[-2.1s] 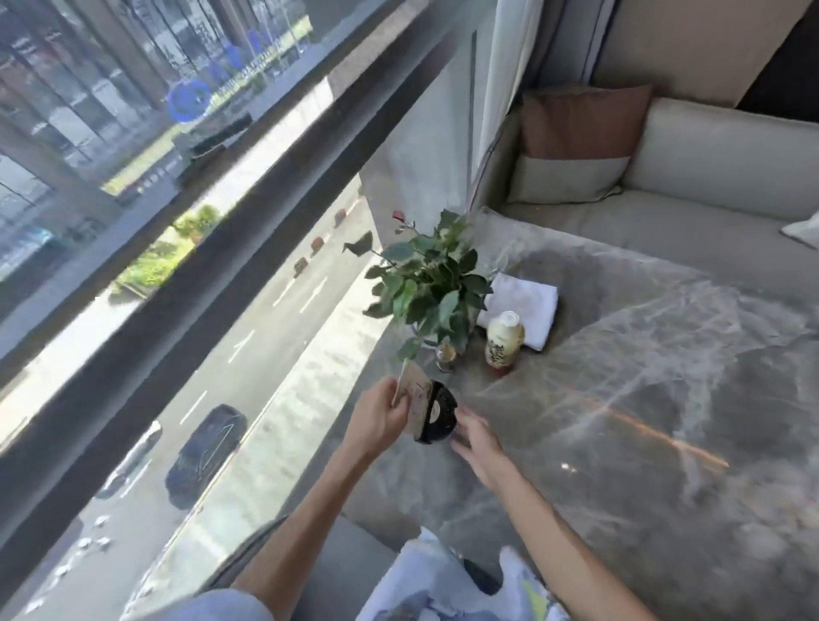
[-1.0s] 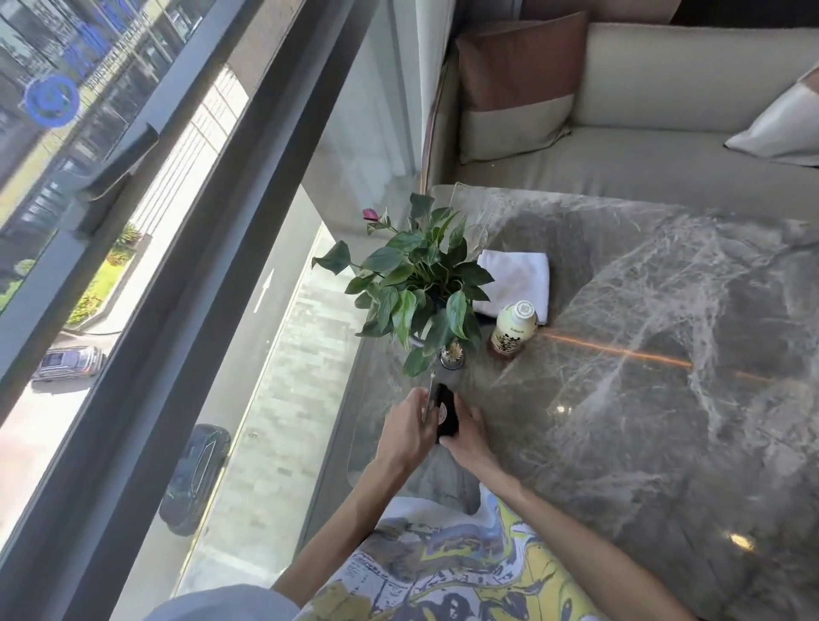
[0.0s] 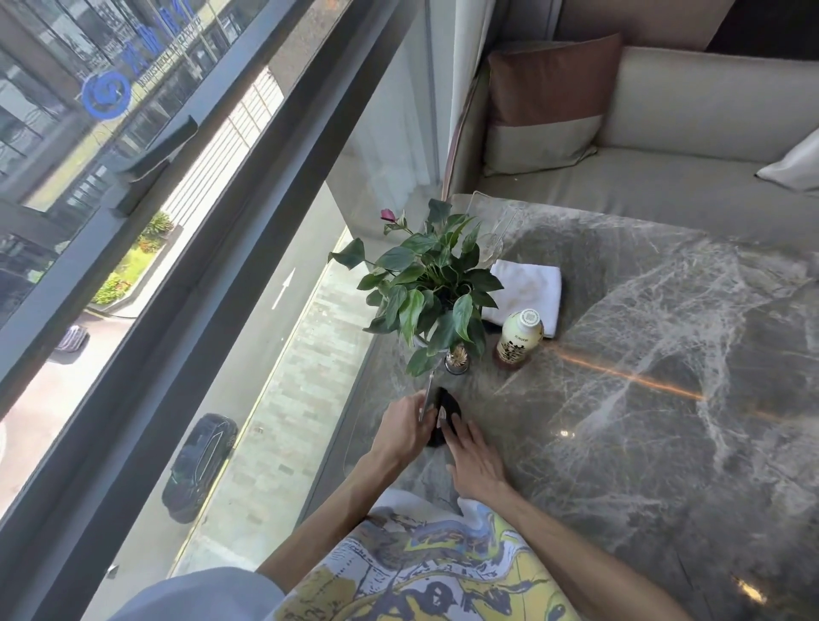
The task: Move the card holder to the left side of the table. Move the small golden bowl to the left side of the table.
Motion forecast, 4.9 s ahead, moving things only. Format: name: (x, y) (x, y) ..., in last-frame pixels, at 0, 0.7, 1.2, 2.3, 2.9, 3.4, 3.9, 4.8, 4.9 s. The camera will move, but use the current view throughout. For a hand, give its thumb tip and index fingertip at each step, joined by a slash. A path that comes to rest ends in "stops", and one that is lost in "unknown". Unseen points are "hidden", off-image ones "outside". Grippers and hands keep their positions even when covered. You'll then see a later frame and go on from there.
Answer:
small golden bowl: hidden hidden outside outside outside outside (732, 520) (503, 422) (499, 417)
left hand: (434, 403)/(434, 414) (493, 417)/(497, 385) outside/(814, 551) outside outside outside/(789, 603) (698, 536)/(679, 507) (492, 443)/(485, 426) (489, 437)/(484, 419)
right hand: (447, 459)/(448, 414) (580, 470)/(588, 430) outside outside outside outside/(817, 565) (748, 514)/(730, 489) (528, 437)/(515, 411) (521, 431)/(511, 407)

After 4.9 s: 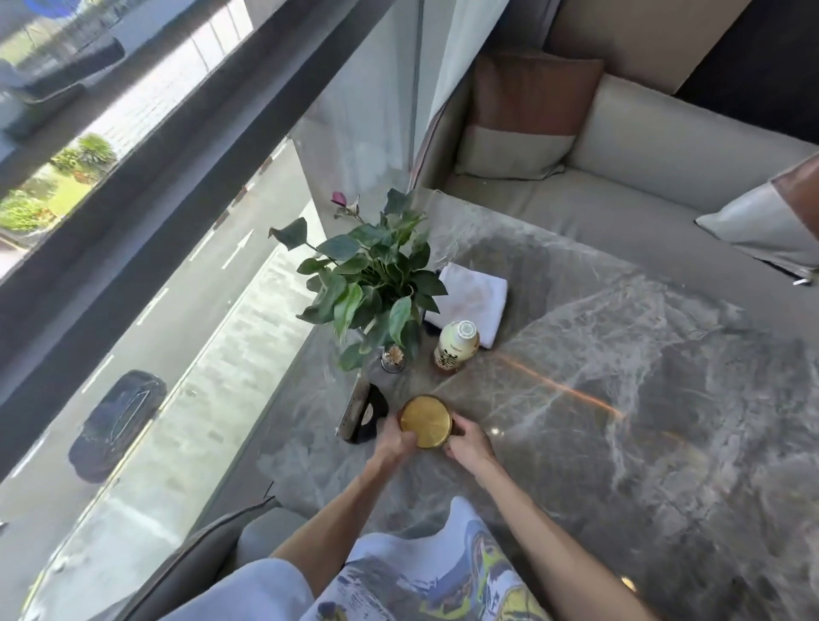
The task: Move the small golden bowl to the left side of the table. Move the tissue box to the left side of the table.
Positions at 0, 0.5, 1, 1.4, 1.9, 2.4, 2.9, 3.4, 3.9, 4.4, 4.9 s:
left hand: (411, 441)/(411, 421) (412, 435)/(413, 417) (411, 460)/(420, 427) (425, 458)/(421, 434) (588, 538)/(578, 490) outside/(728, 593) outside outside outside outside outside
right hand: (443, 438)/(439, 413) (441, 441)/(445, 412) (448, 469)/(444, 427) (456, 461)/(460, 424) (664, 582)/(683, 545) outside outside outside outside outside outside

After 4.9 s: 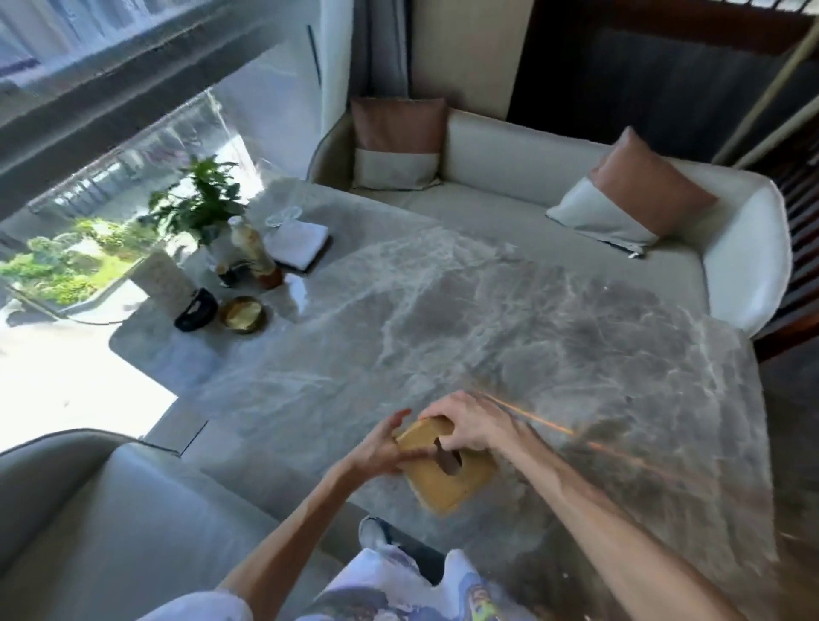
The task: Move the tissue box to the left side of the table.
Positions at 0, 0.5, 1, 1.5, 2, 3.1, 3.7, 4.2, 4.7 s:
wooden tissue box: (445, 464) (348, 400) (303, 384) (196, 363) (195, 354) (193, 351) stops
left hand: (437, 448)/(415, 410) (342, 407)/(324, 389) (276, 388)/(280, 388) (168, 371)/(168, 368) (158, 365)/(178, 350) (152, 356)/(179, 343) (164, 367)/(178, 322) (163, 364)/(178, 322) (166, 365)/(184, 328)
right hand: (441, 442)/(421, 417) (363, 397)/(369, 405) (314, 370)/(324, 368) (183, 368)/(207, 362) (184, 360)/(207, 358) (180, 357)/(194, 355) (177, 373)/(213, 325) (179, 374)/(214, 325) (186, 367)/(200, 336)

